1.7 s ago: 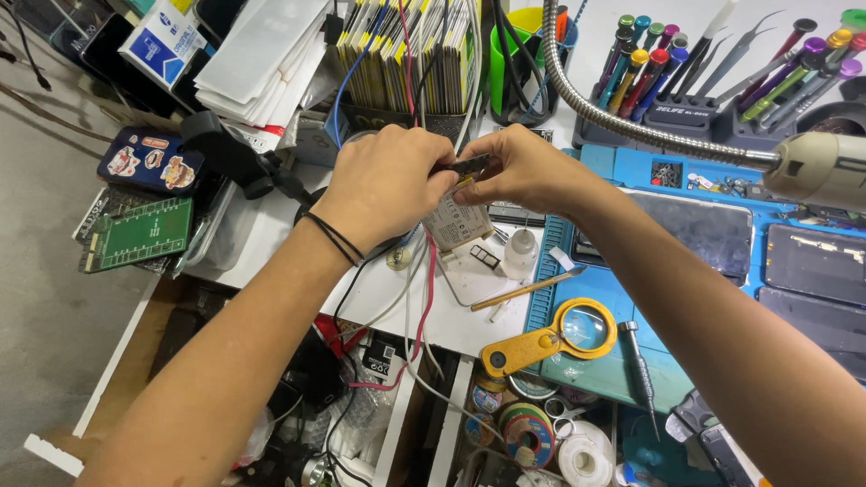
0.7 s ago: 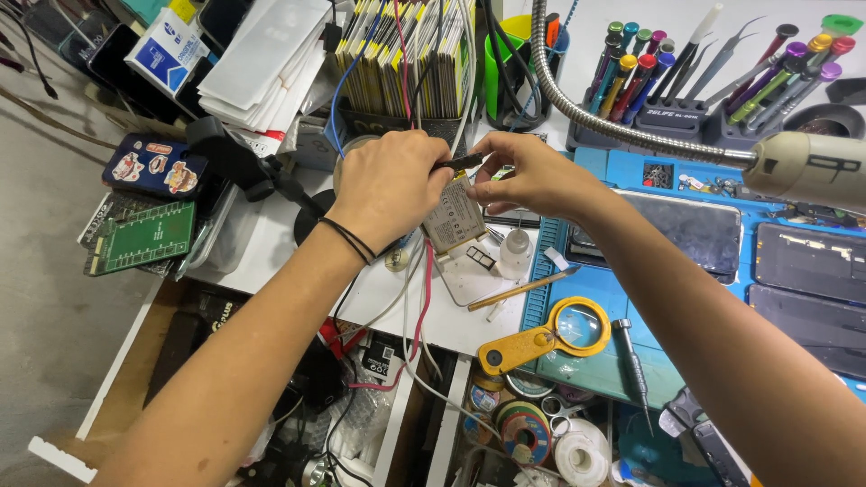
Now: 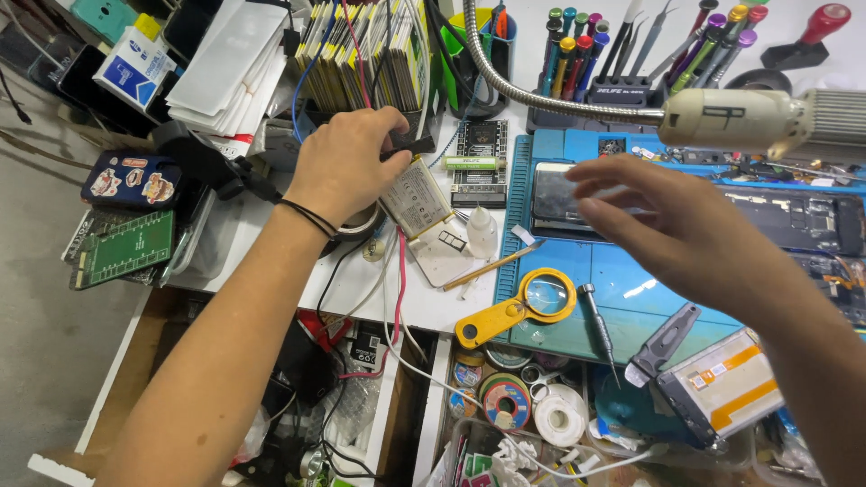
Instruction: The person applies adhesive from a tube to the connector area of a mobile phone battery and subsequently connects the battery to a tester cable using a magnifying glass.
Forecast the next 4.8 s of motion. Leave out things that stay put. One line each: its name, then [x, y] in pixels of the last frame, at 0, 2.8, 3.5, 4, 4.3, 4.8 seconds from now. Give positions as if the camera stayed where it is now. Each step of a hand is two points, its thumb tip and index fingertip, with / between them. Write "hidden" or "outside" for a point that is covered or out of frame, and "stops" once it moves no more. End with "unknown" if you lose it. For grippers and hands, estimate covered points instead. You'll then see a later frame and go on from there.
black battery tester board with yellow plug: [410, 146] [392, 150] [399, 145] [398, 146] [396, 156] [396, 156]
small black SIM tray: [452, 241] [452, 241] [452, 241] [452, 241] [452, 241] [461, 265]
left hand: [404, 156]/[401, 134] [439, 261]/[438, 266] [392, 153]/[376, 145] [390, 148]/[361, 149] [441, 258]/[442, 255] [442, 269]/[436, 272]

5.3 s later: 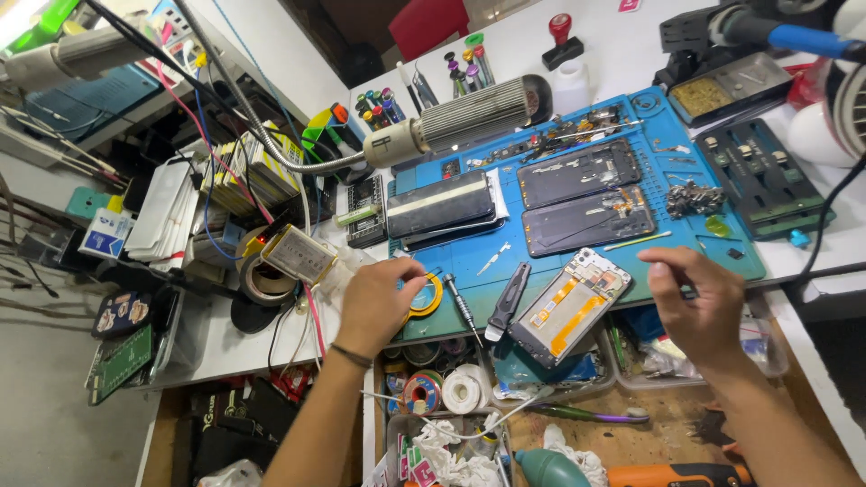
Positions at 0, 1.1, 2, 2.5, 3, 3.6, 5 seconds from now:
opened phone with orange flex cables: [570, 307] [570, 307] [570, 307] [570, 307] [599, 268] [611, 283] [611, 307]
left hand: [426, 280]/[425, 281] [611, 421]/[560, 345] [571, 345]/[532, 257] [571, 343]/[516, 254] [624, 348]/[509, 272] [560, 346]/[568, 305] [578, 298]/[582, 277]
right hand: [659, 266]/[642, 259] [629, 274]/[647, 212] [648, 267]/[659, 210] [656, 260]/[661, 214] [613, 294]/[589, 283] [658, 276]/[585, 276] [642, 292]/[563, 280]

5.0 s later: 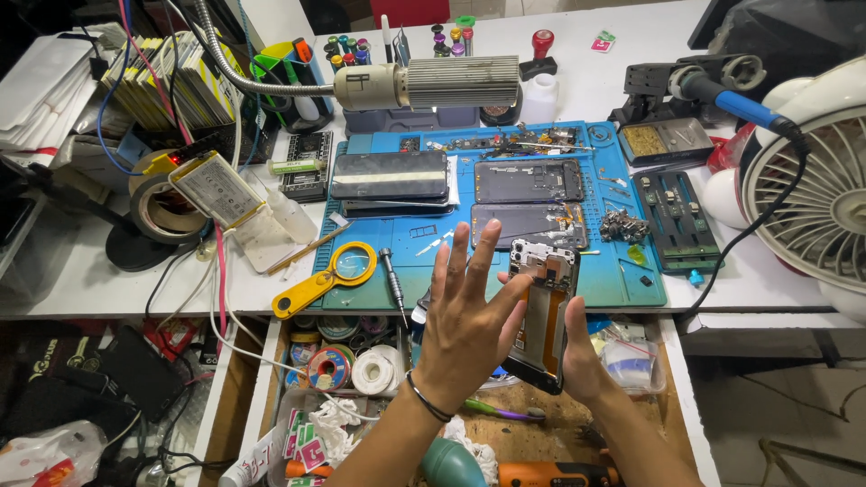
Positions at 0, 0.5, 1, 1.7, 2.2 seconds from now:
opened phone with orange flex cables: [540, 314] [542, 314] [535, 319] [524, 329] [544, 312]
left hand: [521, 296]/[532, 275] [517, 300]/[512, 287] [507, 301]/[519, 286] [491, 315]/[490, 311] [493, 346]/[496, 316]
right hand: [581, 299]/[505, 278] [582, 295]/[499, 300] [575, 297]/[494, 284] [554, 307]/[471, 322] [589, 291]/[497, 277]

